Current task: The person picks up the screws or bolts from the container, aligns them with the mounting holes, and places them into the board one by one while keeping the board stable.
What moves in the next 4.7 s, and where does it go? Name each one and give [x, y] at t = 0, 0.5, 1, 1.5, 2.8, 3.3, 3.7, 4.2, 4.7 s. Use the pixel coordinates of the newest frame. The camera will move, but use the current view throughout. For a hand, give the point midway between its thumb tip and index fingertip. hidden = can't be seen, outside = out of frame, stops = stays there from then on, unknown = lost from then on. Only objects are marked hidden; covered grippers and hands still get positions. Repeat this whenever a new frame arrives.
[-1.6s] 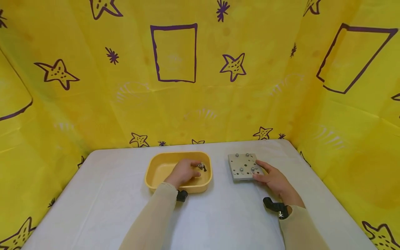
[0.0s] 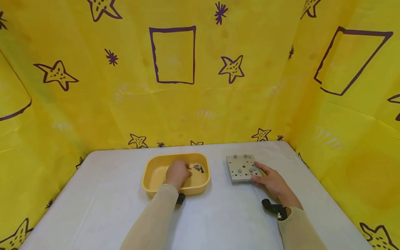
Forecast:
small thin silver screw: [189, 167] [191, 168] [192, 168] [194, 167] [218, 156] [221, 159] [222, 161] stops
left hand: [188, 172] [191, 174] [191, 174] [193, 168] [217, 156] [219, 159] [220, 161] stops

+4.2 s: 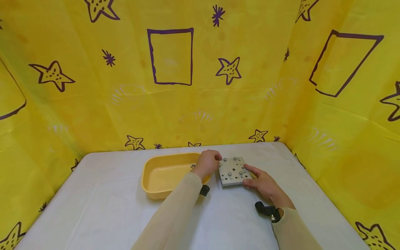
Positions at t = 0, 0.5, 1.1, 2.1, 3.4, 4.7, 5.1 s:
left hand: [218, 162] [216, 164] [208, 161] [192, 174] [190, 178] [187, 170] [189, 167]

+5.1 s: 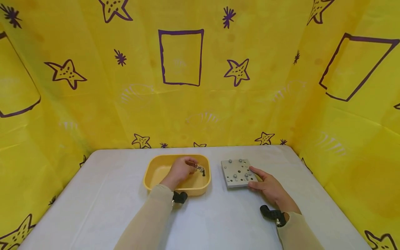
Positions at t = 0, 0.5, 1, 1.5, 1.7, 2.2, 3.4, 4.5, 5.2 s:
small silver screw: [198, 167] [205, 162] [215, 163] [222, 167] [225, 169] [227, 172] [227, 174] stops
left hand: [195, 167] [203, 164] [215, 166] [221, 168] [225, 171] [225, 172] [226, 175] [203, 160] [200, 173]

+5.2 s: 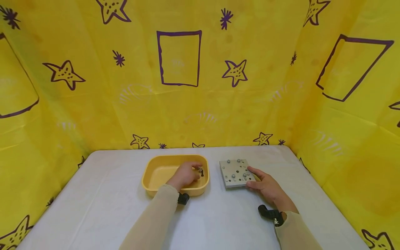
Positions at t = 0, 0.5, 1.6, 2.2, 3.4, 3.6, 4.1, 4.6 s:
large silver bolt: [200, 169] [199, 171] [201, 166] [203, 164] [225, 164] [229, 165] [235, 166] [236, 169]
left hand: [199, 173] [199, 175] [200, 168] [202, 165] [224, 164] [229, 164] [234, 165] [236, 169]

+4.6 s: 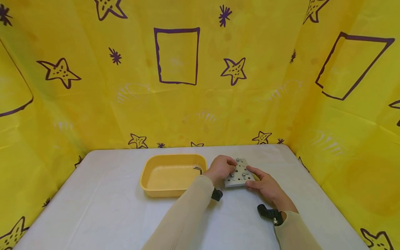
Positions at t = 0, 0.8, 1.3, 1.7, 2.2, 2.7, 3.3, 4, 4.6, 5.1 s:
left hand: [235, 168] [236, 169] [235, 168] [221, 156] [201, 169] [198, 178] [199, 178] [198, 180] [200, 179] [198, 162]

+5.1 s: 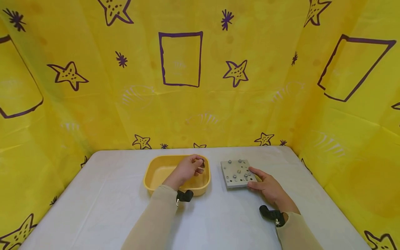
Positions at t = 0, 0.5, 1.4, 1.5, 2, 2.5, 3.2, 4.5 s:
black bolt: [203, 165] [206, 159] [227, 168] [229, 170] [237, 174] [242, 174] [243, 176] [232, 176]
left hand: [201, 163] [205, 157] [227, 167] [228, 169] [230, 175] [241, 176] [244, 178] [232, 171]

